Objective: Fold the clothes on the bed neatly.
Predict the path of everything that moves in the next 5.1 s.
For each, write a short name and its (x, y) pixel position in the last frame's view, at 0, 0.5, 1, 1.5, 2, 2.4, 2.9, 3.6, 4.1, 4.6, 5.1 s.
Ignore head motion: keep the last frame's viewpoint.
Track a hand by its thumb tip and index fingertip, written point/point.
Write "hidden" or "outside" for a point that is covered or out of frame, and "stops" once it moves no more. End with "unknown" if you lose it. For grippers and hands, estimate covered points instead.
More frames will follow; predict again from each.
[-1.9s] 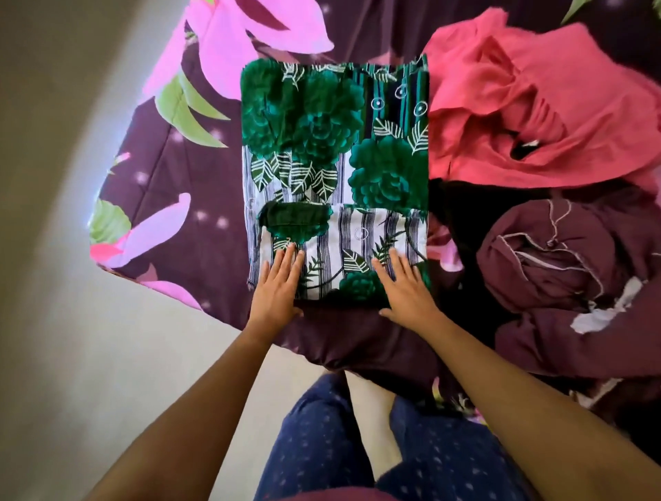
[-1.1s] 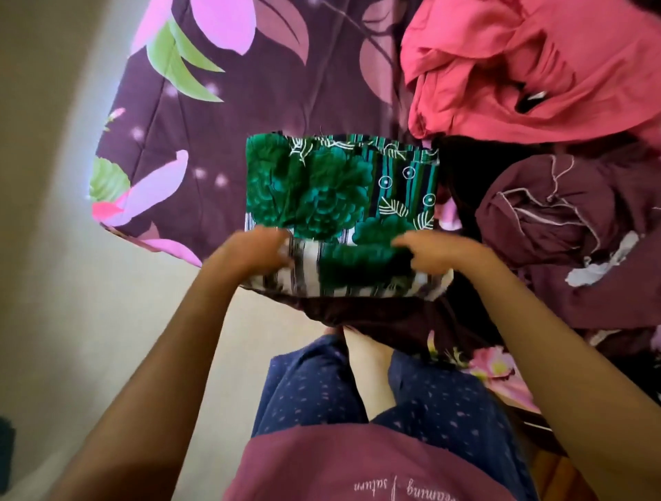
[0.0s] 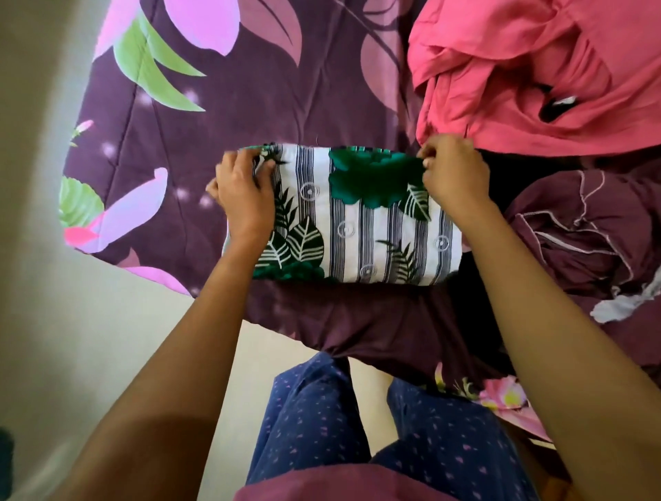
green and white floral striped garment: (343, 215) (340, 207) (340, 209) (351, 210) (349, 218) (342, 224) (318, 221) (324, 219) (328, 227) (554, 309) outside
left hand: (261, 155)/(251, 148) (328, 221)/(309, 182) (333, 219)/(316, 180) (363, 230)/(349, 194) (264, 212)/(285, 209) (328, 194)/(306, 178) (275, 187)/(266, 209) (323, 207)/(310, 174) (335, 247)/(296, 202) (570, 350)/(530, 236) outside
right hand: (436, 160)/(422, 151) (344, 209)/(356, 171) (412, 234)/(453, 231) (419, 241)/(429, 214) (325, 257)/(341, 195) (311, 281)/(293, 229) (299, 264)/(314, 216) (340, 209)/(347, 175) (334, 238)/(362, 191) (559, 325)/(620, 275) outside

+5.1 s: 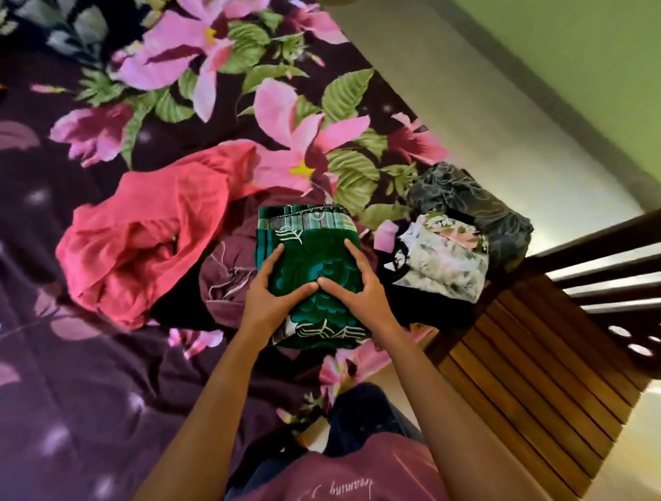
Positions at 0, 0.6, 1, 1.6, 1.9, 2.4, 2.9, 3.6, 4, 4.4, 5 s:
green and white floral striped garment: (313, 274) (383, 149) (375, 164) (359, 174) stops
maroon top with white flowers: (320, 286) (320, 286) (320, 286) (305, 251) (302, 255) (252, 265) outside hidden hidden outside outside
left hand: (315, 285)/(285, 244) (381, 170)/(355, 148) (367, 202)/(354, 182) (313, 246)/(302, 243) (296, 270)/(292, 273) (180, 206)/(187, 206) unknown
right hand: (318, 279)/(342, 239) (384, 164)/(400, 142) (376, 192)/(385, 176) (323, 256)/(327, 230) (315, 272)/(311, 240) (217, 186)/(225, 193) unknown

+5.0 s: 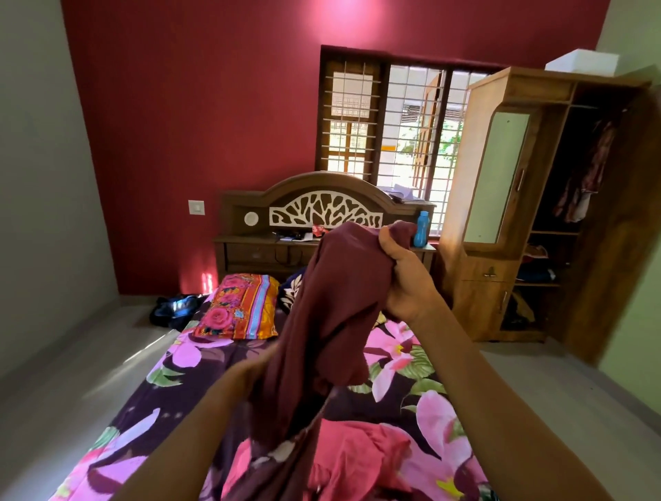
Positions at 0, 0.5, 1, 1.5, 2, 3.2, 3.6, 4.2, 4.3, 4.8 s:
maroon top with white flowers: (325, 336) (339, 382) (371, 435) (335, 459) (335, 441) (350, 482) (356, 460) (367, 417) (360, 393) (321, 411)
left hand: (289, 345)/(299, 347) (266, 282)/(273, 281) (332, 406)/(333, 401) (281, 350)/(282, 361) (268, 356)/(274, 345) (240, 367)/(245, 367) unknown
right hand: (376, 232)/(357, 238) (409, 298)/(414, 292) (417, 355)/(402, 366) (447, 368)/(429, 362) (451, 374)/(442, 359) (485, 383)/(480, 382) unknown

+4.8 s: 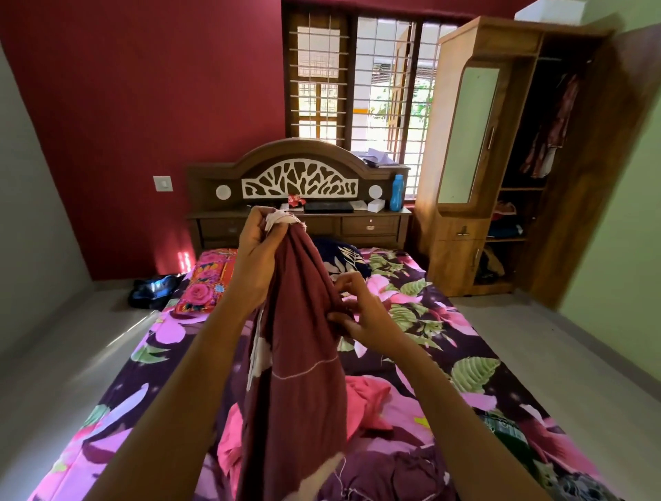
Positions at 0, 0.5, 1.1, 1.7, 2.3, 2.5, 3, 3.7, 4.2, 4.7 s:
maroon top with white flowers: (297, 362) (251, 397) (252, 397) outside (101, 403) (127, 480) outside outside outside outside
left hand: (285, 220)/(288, 220) (228, 249)/(228, 247) (195, 328)/(210, 315) (69, 432)/(54, 428) (10, 495)/(25, 471) outside outside outside outside outside
right hand: (330, 314)/(331, 293) (313, 360)/(307, 330) (334, 291)/(323, 287) (223, 347)/(220, 343) (196, 396)/(190, 393) (215, 487)/(209, 486) outside outside outside outside

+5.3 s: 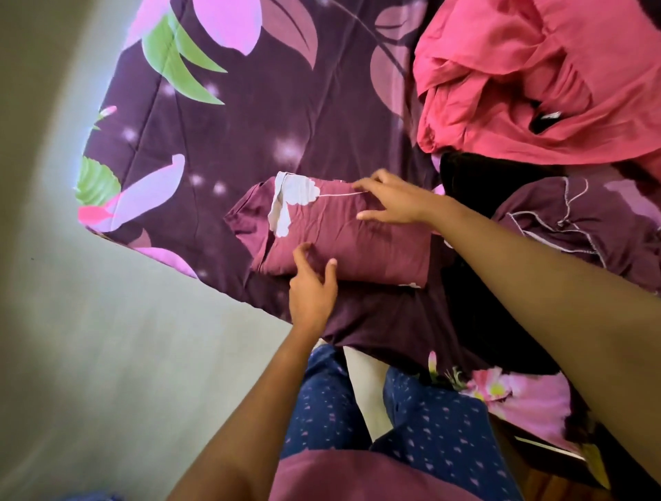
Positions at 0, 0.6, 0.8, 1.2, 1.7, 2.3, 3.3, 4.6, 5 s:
maroon top with white flowers: (341, 229) (329, 249) (348, 279) (597, 413) outside outside outside hidden hidden
maroon pants with white flowers: (578, 222) (578, 222) (578, 222) (578, 222) (578, 222) (578, 222) (591, 260) outside hidden
left hand: (334, 259)/(312, 245) (326, 260)/(285, 244) (343, 275)/(303, 238) (466, 302)/(446, 240) outside outside outside outside unknown
right hand: (357, 217)/(357, 187) (337, 239)/(334, 184) (350, 270)/(350, 229) (483, 307)/(505, 265) outside outside outside outside unknown

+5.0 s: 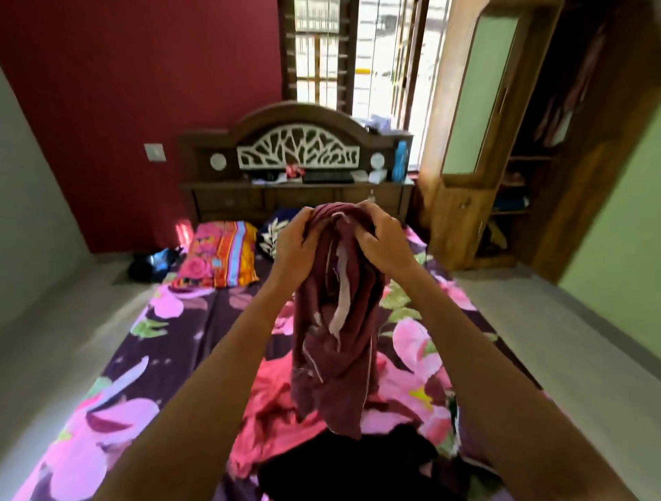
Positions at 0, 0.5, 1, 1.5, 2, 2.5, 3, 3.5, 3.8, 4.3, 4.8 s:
maroon pants with white flowers: (336, 315) (324, 263) (322, 318) (329, 291) (353, 276) (341, 301) (331, 324) (341, 306) (299, 314) (294, 303) (315, 304)
left hand: (319, 222)/(323, 223) (325, 213)/(327, 210) (317, 218)/(312, 234) (330, 257)/(328, 235) (286, 202)/(297, 192) unknown
right hand: (348, 222)/(347, 217) (352, 125)/(338, 126) (354, 254)/(362, 198) (366, 139)/(360, 142) (425, 176)/(417, 184) (366, 254)/(376, 222) (369, 243)/(367, 237) (325, 190)/(315, 196) (311, 235)/(308, 192) (373, 255)/(357, 242) (417, 226)/(419, 226)

